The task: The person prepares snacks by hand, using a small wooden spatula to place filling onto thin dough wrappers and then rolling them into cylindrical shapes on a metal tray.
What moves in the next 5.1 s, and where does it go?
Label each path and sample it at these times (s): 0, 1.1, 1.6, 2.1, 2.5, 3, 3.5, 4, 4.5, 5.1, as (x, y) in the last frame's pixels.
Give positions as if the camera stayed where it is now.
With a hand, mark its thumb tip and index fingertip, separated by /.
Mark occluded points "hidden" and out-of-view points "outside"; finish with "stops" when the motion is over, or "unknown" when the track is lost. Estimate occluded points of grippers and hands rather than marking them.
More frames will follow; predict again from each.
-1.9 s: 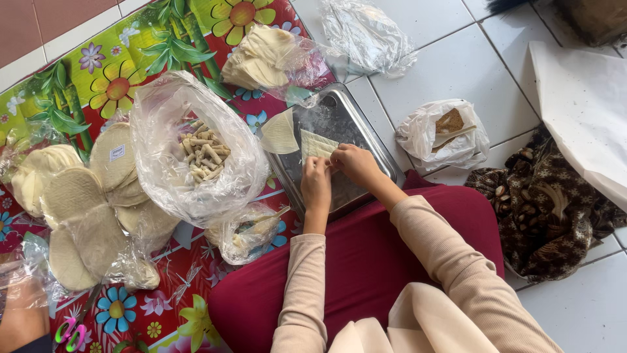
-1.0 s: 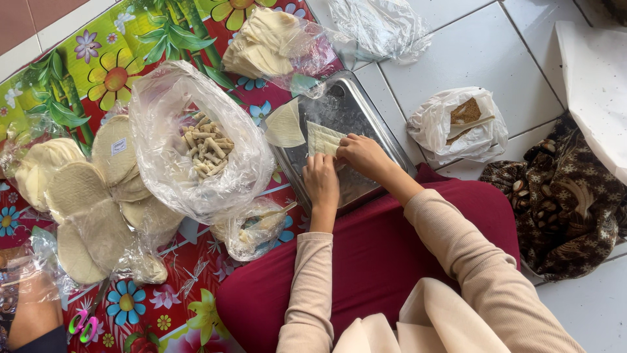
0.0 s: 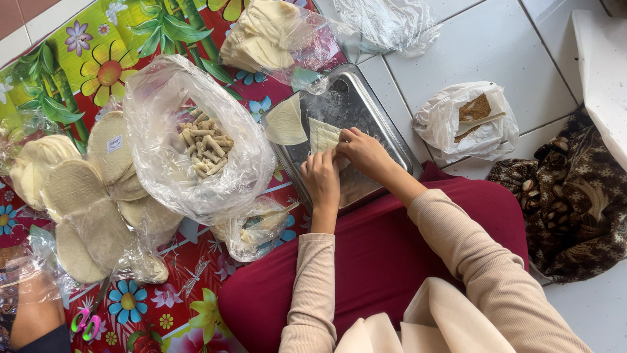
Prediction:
small wooden spatula: (480, 121) (480, 121) (480, 121) (480, 121) (480, 140) (495, 124) (500, 112) (486, 111) (481, 134) (346, 182)
thin triangular dough wrapper: (327, 143) (329, 142) (329, 134) (224, 154) hidden hidden hidden hidden hidden hidden
left hand: (334, 158)/(331, 149) (331, 153)/(330, 146) (332, 144)/(328, 139) (227, 159)/(202, 158) (323, 176)/(311, 176) (330, 167)/(324, 168) (328, 168)/(316, 159) (328, 167)/(324, 165) (321, 167)/(317, 164) (333, 182)/(321, 177)
right hand: (339, 155)/(339, 152) (337, 151)/(339, 142) (334, 138)/(340, 121) (505, 115)/(511, 111) (491, 128)/(493, 120) (510, 109)/(504, 105) (523, 96)/(518, 93) (498, 104)/(496, 101) (508, 133)/(506, 128) (364, 174)/(357, 170)

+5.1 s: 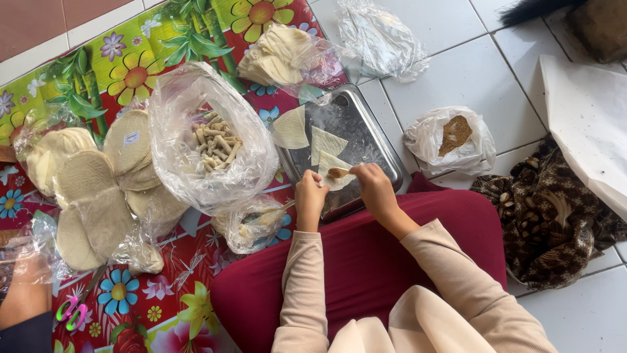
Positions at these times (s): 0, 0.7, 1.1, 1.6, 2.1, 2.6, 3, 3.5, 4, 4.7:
small wooden spatula: (344, 173) (470, 136) (458, 145) (462, 150) stops
thin triangular dough wrapper: (334, 172) (333, 171) (334, 169) (330, 170) (327, 169) (325, 168) (323, 162) (323, 158) stops
left hand: (329, 186)/(318, 181) (333, 172)/(329, 170) (335, 180)/(333, 171) (334, 182)/(331, 171) (327, 180)/(329, 171) (330, 176)/(327, 172) (324, 166)/(321, 162) stops
right hand: (358, 174)/(353, 169) (495, 144)/(495, 138) (462, 137)/(476, 137) (347, 173)/(353, 169) (338, 184)/(329, 177) (334, 169)/(335, 167) (330, 165)/(333, 164) stops

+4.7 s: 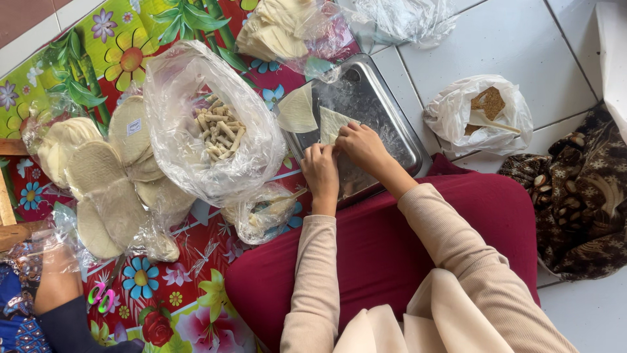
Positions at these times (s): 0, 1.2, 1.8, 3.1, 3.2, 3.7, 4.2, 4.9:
thin triangular dough wrapper: (331, 138) (331, 132) (334, 128) (364, 155) (366, 153) (354, 154) (369, 151) (350, 145)
left hand: (332, 153)/(332, 147) (333, 147)/(329, 138) (331, 145)/(330, 136) (357, 164)/(358, 152) (358, 164)/(359, 151) (354, 156)/(352, 145) (363, 162)/(362, 147) (346, 148)/(351, 141)
right hand: (341, 147)/(339, 146) (340, 143)/(338, 139) (340, 141)/(337, 135) (365, 163)/(355, 159) (367, 163)/(355, 160) (377, 159)/(353, 135) (412, 129)/(369, 113) (382, 167)/(352, 145)

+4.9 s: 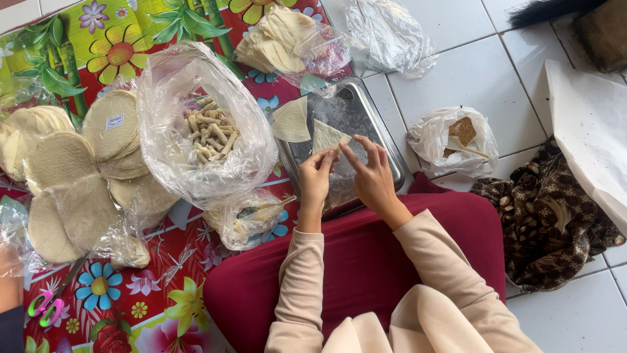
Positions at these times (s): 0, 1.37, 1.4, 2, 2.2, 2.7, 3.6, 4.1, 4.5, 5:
small wooden spatula: (466, 149) (466, 149) (466, 149) (466, 149) (466, 149) (460, 150) (462, 146) (469, 129) (461, 128) (458, 126)
thin triangular dough wrapper: (337, 148) (333, 147) (334, 146) (231, 139) hidden hidden hidden hidden hidden hidden
thin triangular dough wrapper: (328, 136) (328, 136) (328, 136) (328, 136) (328, 136) (332, 139) (343, 169) (341, 170) (343, 174) (342, 177)
left hand: (332, 151)/(337, 147) (327, 152)/(327, 147) (327, 152)/(326, 147) (235, 148)/(227, 143) (246, 151)/(234, 138) (325, 152)/(317, 150) (327, 173)/(316, 163) (324, 171)/(312, 163) (319, 173)/(308, 169) (315, 177)/(311, 176)
right hand: (364, 171)/(341, 146) (362, 173)/(347, 147) (364, 173)/(349, 145) (388, 162)/(381, 138) (380, 177)/(388, 171) (469, 152)/(476, 147) (472, 145)/(473, 144) (478, 128)/(478, 133) (469, 128)/(470, 129) (461, 125)/(463, 126)

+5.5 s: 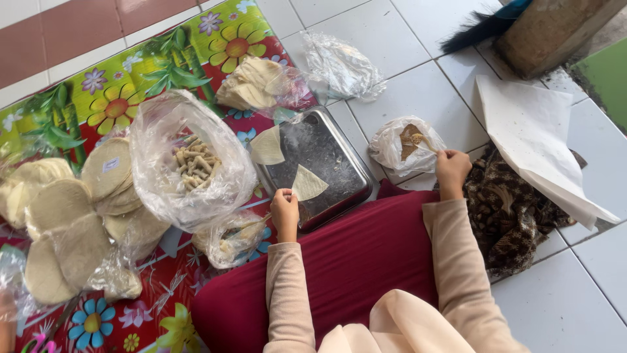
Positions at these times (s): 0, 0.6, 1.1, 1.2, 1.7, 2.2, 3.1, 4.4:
small wooden spatula: (427, 143) (312, 188) (311, 186) (318, 182) (416, 144) stops
left hand: (293, 195)/(290, 192) (297, 194)/(289, 193) (300, 189)/(295, 190) (303, 187)/(298, 189) (308, 185)/(307, 182) (306, 187)/(306, 183) (301, 192)/(304, 183) (301, 183)/(301, 181)
right hand: (439, 152)/(440, 153) (325, 186)/(328, 187) (324, 187)/(326, 186) (333, 182)/(335, 181) (430, 148)/(432, 148) (325, 187)/(332, 181) (314, 196)/(309, 188) (307, 184)/(308, 182)

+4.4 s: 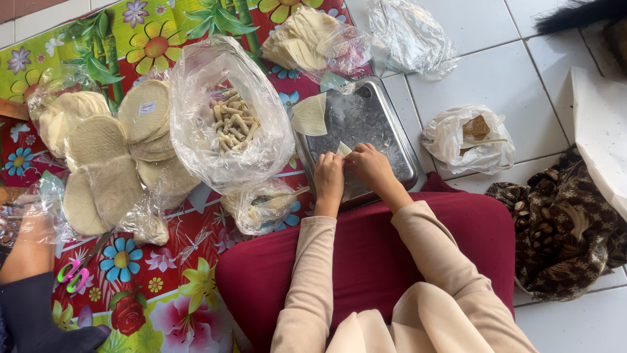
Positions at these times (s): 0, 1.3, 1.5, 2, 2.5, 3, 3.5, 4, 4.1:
thin triangular dough wrapper: (310, 116) (310, 116) (310, 116) (310, 116) (310, 116) (310, 116) (310, 116) (325, 124) (328, 124)
left hand: (341, 160)/(342, 158) (342, 156)/(344, 151) (344, 156)/(345, 147) (344, 154)/(345, 143) (344, 151)/(346, 138) (310, 126)/(307, 123) (312, 127)/(309, 117) (318, 128)/(313, 119) (321, 125)/(317, 123)
right hand: (348, 164)/(349, 161) (357, 156)/(352, 149) (355, 154)/(352, 152) (355, 152)/(351, 148) (355, 148)/(351, 144) (375, 123)/(378, 114) (495, 141)/(489, 135) (405, 169)/(393, 152) (403, 177)/(386, 163)

